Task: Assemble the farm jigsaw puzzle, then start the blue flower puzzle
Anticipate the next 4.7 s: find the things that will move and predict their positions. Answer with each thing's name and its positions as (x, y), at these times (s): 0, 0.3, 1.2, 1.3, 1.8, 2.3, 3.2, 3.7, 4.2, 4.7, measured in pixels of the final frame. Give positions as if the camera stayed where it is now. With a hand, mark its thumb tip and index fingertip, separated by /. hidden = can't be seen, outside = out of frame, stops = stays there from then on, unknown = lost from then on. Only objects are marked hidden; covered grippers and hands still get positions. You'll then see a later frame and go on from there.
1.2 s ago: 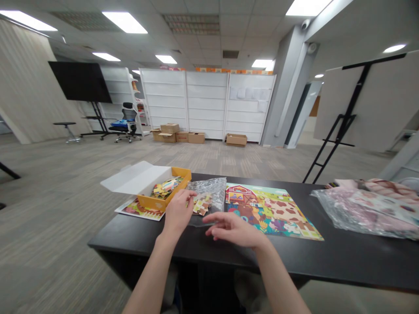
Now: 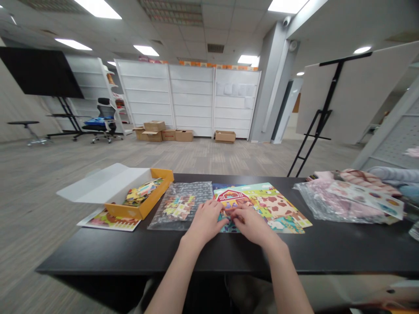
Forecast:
clear plastic bag of puzzle pieces: (183, 205) (183, 205) (188, 205) (190, 205) (191, 200) (190, 205) (184, 207) stops
red barn window jigsaw piece: (229, 205) (230, 206) (229, 207) (218, 212) (185, 209) hidden hidden hidden hidden hidden
small red barn jigsaw piece: hidden hidden hidden hidden hidden hidden (232, 207) (232, 208) (233, 209) (240, 211)
left hand: (225, 219)/(223, 212) (225, 215)/(223, 209) (189, 222)/(193, 209) (179, 217)/(182, 213) (179, 202)/(181, 201) (195, 212)/(193, 207) (231, 217)/(229, 216) (230, 218)/(231, 212) stops
right hand: (237, 218)/(230, 220) (239, 216)/(233, 212) (233, 200)/(229, 206) (228, 203)/(222, 211) (179, 229)/(178, 209) (235, 207)/(237, 202) (244, 215)/(238, 210) (242, 218)/(241, 216) (240, 217)/(239, 214) (242, 215)/(237, 212)

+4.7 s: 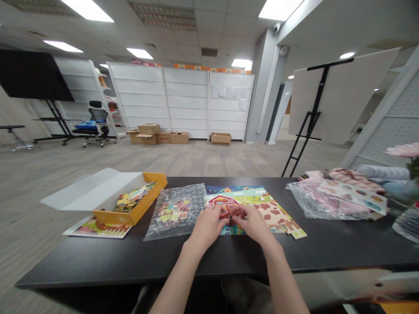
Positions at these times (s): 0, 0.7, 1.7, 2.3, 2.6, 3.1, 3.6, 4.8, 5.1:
small red barn jigsaw piece: (234, 213) (213, 215) hidden hidden hidden hidden hidden hidden hidden
red and yellow barn roof jigsaw piece: hidden hidden (212, 208) (222, 205) (223, 202) (228, 197) (211, 206) (182, 231) (174, 221)
left hand: (226, 220)/(225, 214) (175, 215)/(176, 215) (190, 216)/(191, 210) (194, 222)/(196, 216) (201, 223)/(203, 220) (207, 218)/(208, 216) (209, 202)/(207, 203) (170, 208)/(172, 209) (167, 210)/(170, 210)
right hand: (235, 217)/(230, 214) (224, 215)/(220, 214) (216, 208)/(215, 206) (230, 207)/(232, 210) (231, 205)/(231, 210) (234, 200)/(232, 206) (216, 207)/(208, 207) (185, 230)/(188, 221) (169, 229)/(167, 212)

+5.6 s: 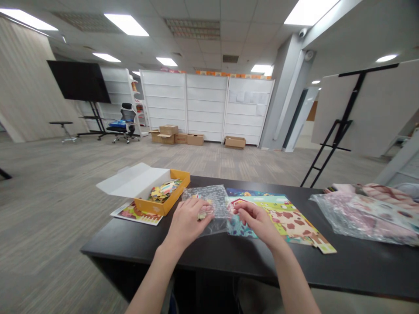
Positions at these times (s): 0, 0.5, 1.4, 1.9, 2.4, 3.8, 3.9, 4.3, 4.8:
yellow farm jigsaw piece: hidden hidden (265, 217) (265, 215) (262, 216) (208, 214) hidden hidden hidden
left hand: (209, 213)/(208, 208) (249, 222)/(249, 222) (251, 217)/(249, 216) (252, 216)/(250, 214) (252, 216)/(250, 218) (202, 198)/(203, 197) (201, 198)/(203, 197) (199, 197)/(202, 194) (199, 199)/(201, 198)
right hand: (238, 210)/(234, 212) (273, 214)/(267, 214) (273, 221)/(267, 219) (275, 224)/(269, 218) (268, 220)/(265, 216) (202, 228)/(200, 204) (206, 232)/(202, 212) (244, 208)/(242, 209) (235, 214)/(238, 217)

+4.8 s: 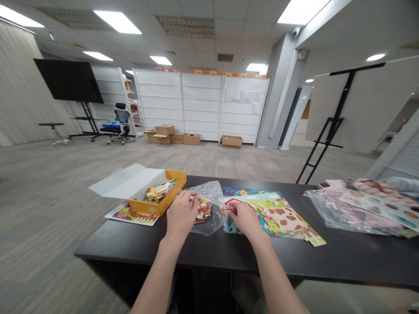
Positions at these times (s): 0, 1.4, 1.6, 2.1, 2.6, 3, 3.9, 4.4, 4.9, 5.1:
pale green jigsaw piece with red edge: hidden hidden hidden (227, 205) (228, 209) (227, 210) (228, 204) (242, 208) (212, 211) (206, 212)
left hand: (195, 198)/(197, 197) (202, 199)/(203, 195) (218, 215)/(219, 203) (230, 225)/(233, 219) (224, 222)/(226, 219) (219, 228)/(217, 227) (205, 209)/(204, 213) (212, 211)/(210, 215) (208, 194)/(212, 196) (206, 193)/(211, 195)
right hand: (231, 212)/(234, 215) (207, 226)/(204, 215) (237, 205)/(235, 205) (244, 212)/(243, 213) (249, 214)/(249, 216) (241, 216)/(241, 217) (228, 208)/(228, 207) (245, 201)/(244, 208) (218, 213)/(215, 213) (210, 212)/(207, 211)

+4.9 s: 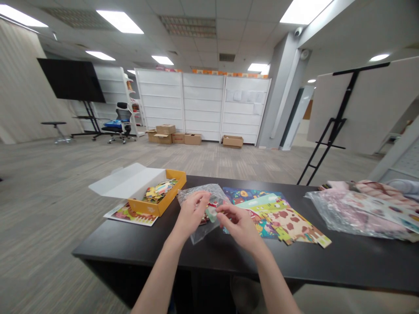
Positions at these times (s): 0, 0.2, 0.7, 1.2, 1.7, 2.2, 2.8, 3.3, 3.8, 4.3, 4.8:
barn roof peak jigsaw piece: hidden hidden (240, 209) (235, 207) (244, 206) (221, 211) (203, 216) hidden hidden hidden hidden
left hand: (208, 195)/(212, 197) (206, 193)/(211, 196) (209, 203)/(210, 199) (210, 204)/(211, 200) (209, 210)/(211, 203) (201, 202)/(202, 200) (201, 201)/(203, 199) (204, 205)/(211, 201) (206, 206)/(213, 202) (206, 207)/(214, 203) (251, 230)/(254, 227)
right hand: (218, 214)/(215, 214) (209, 213)/(206, 212) (241, 201)/(238, 202) (238, 210)/(240, 211) (251, 202)/(249, 208) (230, 210)/(226, 213) (199, 224)/(194, 208) (249, 214)/(253, 210) (256, 216)/(258, 215) (260, 214)/(257, 209) (273, 214)/(274, 213)

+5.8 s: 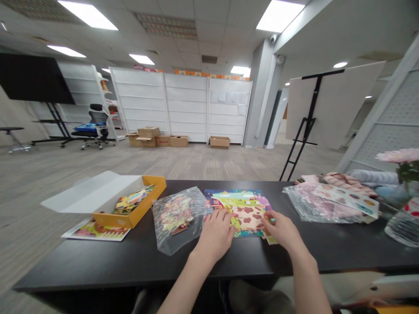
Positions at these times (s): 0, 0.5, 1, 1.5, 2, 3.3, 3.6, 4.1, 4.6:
assembled farm jigsaw section: (245, 215) (233, 212) (233, 212) (231, 211) (230, 211) (224, 209) (224, 209) (228, 208) (230, 210)
left hand: (233, 227)/(233, 218) (249, 247)/(248, 233) (248, 236)/(249, 231) (248, 240)/(250, 232) (234, 235)/(235, 221) (180, 207)/(186, 202) (212, 217)/(219, 216) (211, 221)/(211, 216) (217, 223)/(216, 216)
right hand: (263, 217)/(264, 218) (251, 219)/(249, 218) (249, 218)/(251, 223) (249, 225)/(251, 229) (245, 225)/(245, 222) (203, 219)/(200, 216) (235, 213)/(233, 211) (233, 224)/(229, 220) (240, 226)/(234, 223)

